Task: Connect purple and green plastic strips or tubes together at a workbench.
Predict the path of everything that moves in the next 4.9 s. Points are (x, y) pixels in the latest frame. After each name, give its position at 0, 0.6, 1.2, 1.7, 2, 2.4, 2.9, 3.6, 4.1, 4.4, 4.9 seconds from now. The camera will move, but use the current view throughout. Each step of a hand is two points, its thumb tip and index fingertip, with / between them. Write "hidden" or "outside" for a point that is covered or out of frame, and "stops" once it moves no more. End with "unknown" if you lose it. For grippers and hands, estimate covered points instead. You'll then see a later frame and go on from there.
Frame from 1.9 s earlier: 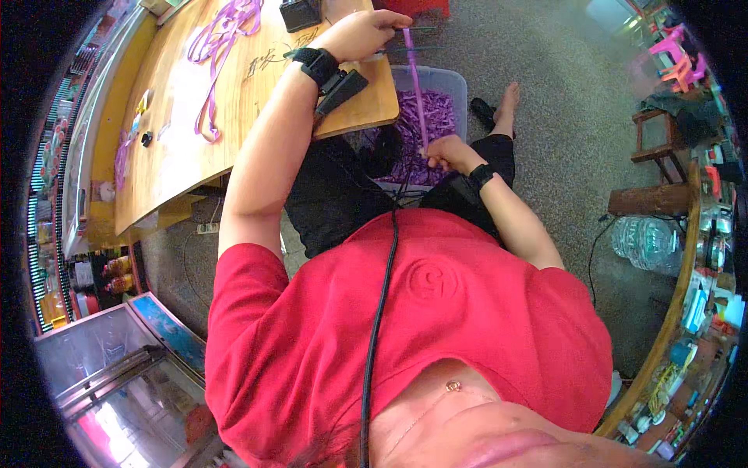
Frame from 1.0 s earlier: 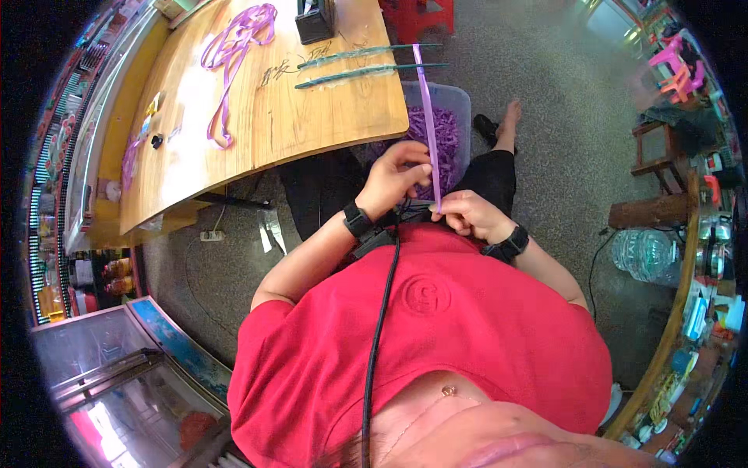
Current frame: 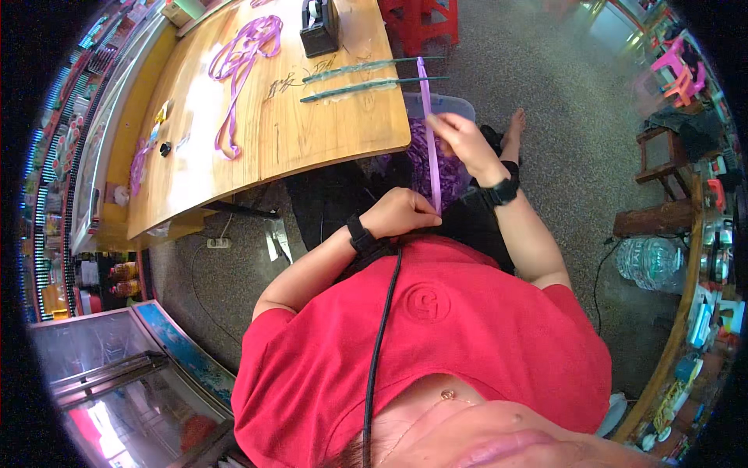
purple ribbon strip: (431, 138) (430, 141) (428, 136) (425, 136) (427, 137) (429, 140) (428, 139) (433, 143) (439, 131) (411, 29) (417, 69)
right hand: (432, 120)/(426, 129) (439, 92)/(431, 95) (425, 133)/(425, 140) (417, 81)/(410, 75) (416, 82)/(410, 76) (416, 90)/(414, 79) (420, 90)/(419, 86) (422, 86)/(417, 87) (442, 137)/(428, 120) (417, 13)/(414, 4) (404, 44)/(405, 43)

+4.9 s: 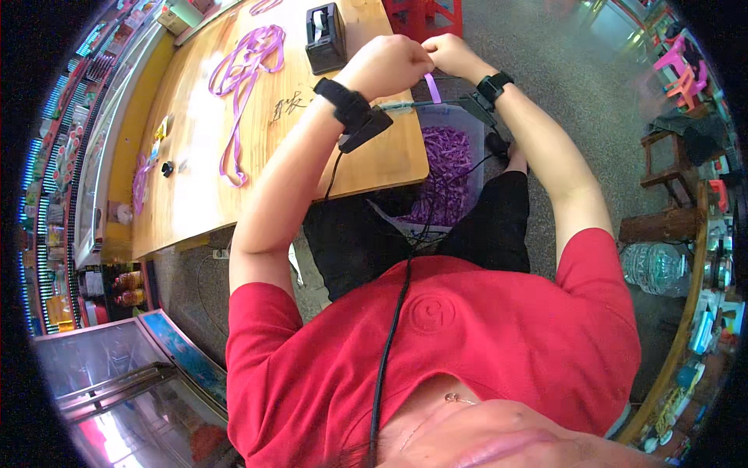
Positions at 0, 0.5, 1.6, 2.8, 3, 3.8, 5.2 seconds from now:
purple ribbon strip: (432, 87) (432, 97) (438, 116) (447, 123) (448, 124) (445, 124) (432, 84)
right hand: (417, 58)/(417, 56) (440, 117)/(444, 131) (443, 161)/(442, 158) (459, 179)/(455, 175) (460, 181)/(455, 174) (462, 176)/(450, 181) (427, 61)/(418, 57)

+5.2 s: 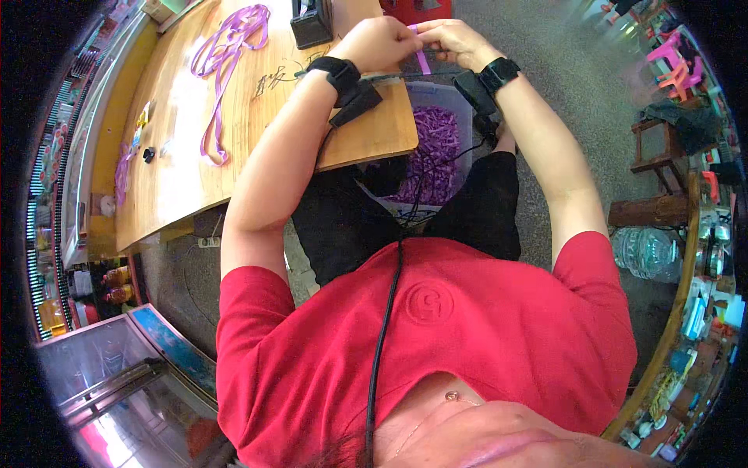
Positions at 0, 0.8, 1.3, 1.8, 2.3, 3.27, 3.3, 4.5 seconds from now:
small piece of clear tape: hidden hidden hidden hidden hidden (314, 5) (314, 5) (346, 13)
left hand: (418, 42)/(411, 38) (423, 50)/(409, 50) (424, 50)/(409, 50) (422, 51)/(409, 51) (418, 72)/(406, 77) (437, 81)/(438, 104) (436, 82)/(438, 104) (443, 85)/(433, 103)
right hand: (416, 36)/(407, 32) (424, 82)/(415, 82) (429, 84)/(421, 88) (431, 83)/(425, 85) (434, 82)/(430, 88) (313, 3)/(320, 8) (313, 3)/(320, 8) (348, 15)/(352, 24)

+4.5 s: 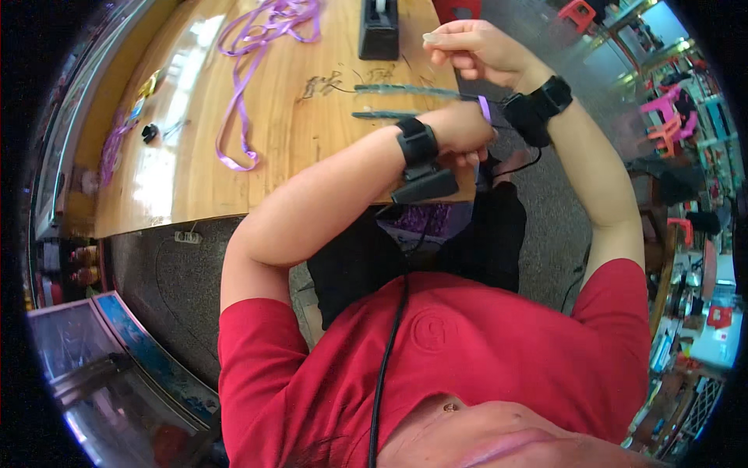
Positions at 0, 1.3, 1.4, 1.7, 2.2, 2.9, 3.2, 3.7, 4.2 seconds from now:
small piece of clear tape: (428, 39) (479, 102) (479, 102) hidden hidden hidden hidden hidden hidden
right hand: (431, 42)/(428, 52) (483, 106)/(495, 105) (483, 107)/(497, 106) (485, 107)/(491, 97) (477, 105)/(468, 104) (489, 108)/(464, 107) (477, 109)/(453, 113) (493, 95)/(464, 103) (487, 104)/(465, 107)

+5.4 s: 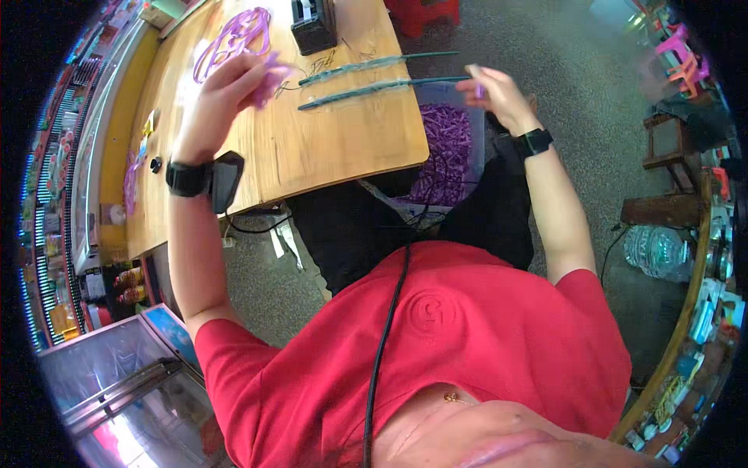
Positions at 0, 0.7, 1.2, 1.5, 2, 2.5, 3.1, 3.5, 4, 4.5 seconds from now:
purple ribbon strip: (269, 82) (501, 85) (471, 88) (487, 83) (493, 89) (495, 67) (517, 69) (513, 81) (494, 80) (449, 67)
left hand: (261, 64)/(274, 68) (468, 63)/(475, 69) (479, 70)/(481, 81) (478, 79)/(477, 85) (473, 73)/(472, 66) (475, 77)/(474, 71) (480, 75)/(484, 66) (480, 115)/(490, 99) (451, 79)/(465, 75) (429, 54)/(436, 49)
right hand: (472, 69)/(463, 71) (517, 66)/(504, 52) (488, 99)/(473, 54) (498, 85)/(478, 65) (504, 87)/(489, 61) (514, 71)/(507, 51) (531, 65)/(532, 57) (524, 59)/(525, 51) (492, 66)/(490, 58) (446, 56)/(440, 48)

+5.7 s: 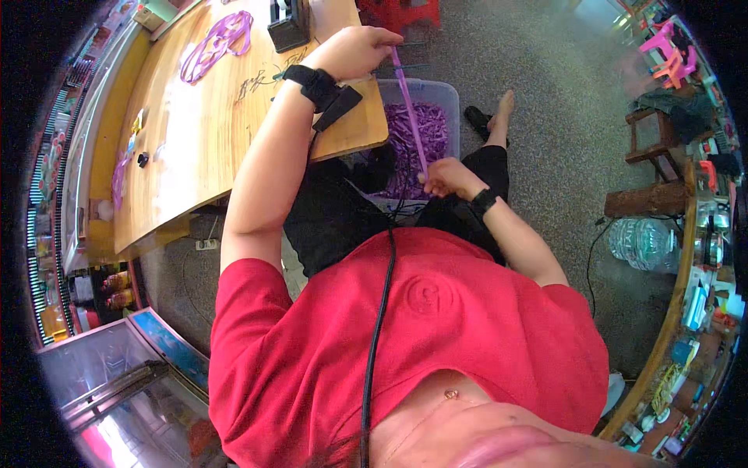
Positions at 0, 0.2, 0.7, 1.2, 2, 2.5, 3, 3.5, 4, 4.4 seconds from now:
purple ribbon strip: (410, 112) (418, 130) (410, 110) (416, 114) (410, 120) (412, 123) (411, 126) (410, 130) (414, 131) (417, 137)
left hand: (390, 48)/(399, 38) (427, 83)/(439, 68) (426, 177)/(424, 183) (423, 188)/(425, 187) (416, 174)/(414, 179) (422, 179)/(419, 184) (426, 181)/(421, 186) (421, 183)/(424, 190) (423, 178)/(430, 189) (426, 242)/(427, 233)
right hand: (423, 178)/(426, 184) (427, 188)/(431, 197) (420, 189)/(419, 198) (421, 173)/(426, 183) (418, 143)/(415, 141) (401, 71)/(395, 73) (400, 70)/(396, 71) (399, 69)/(393, 68) (399, 75)/(391, 79) (402, 78)/(397, 82)

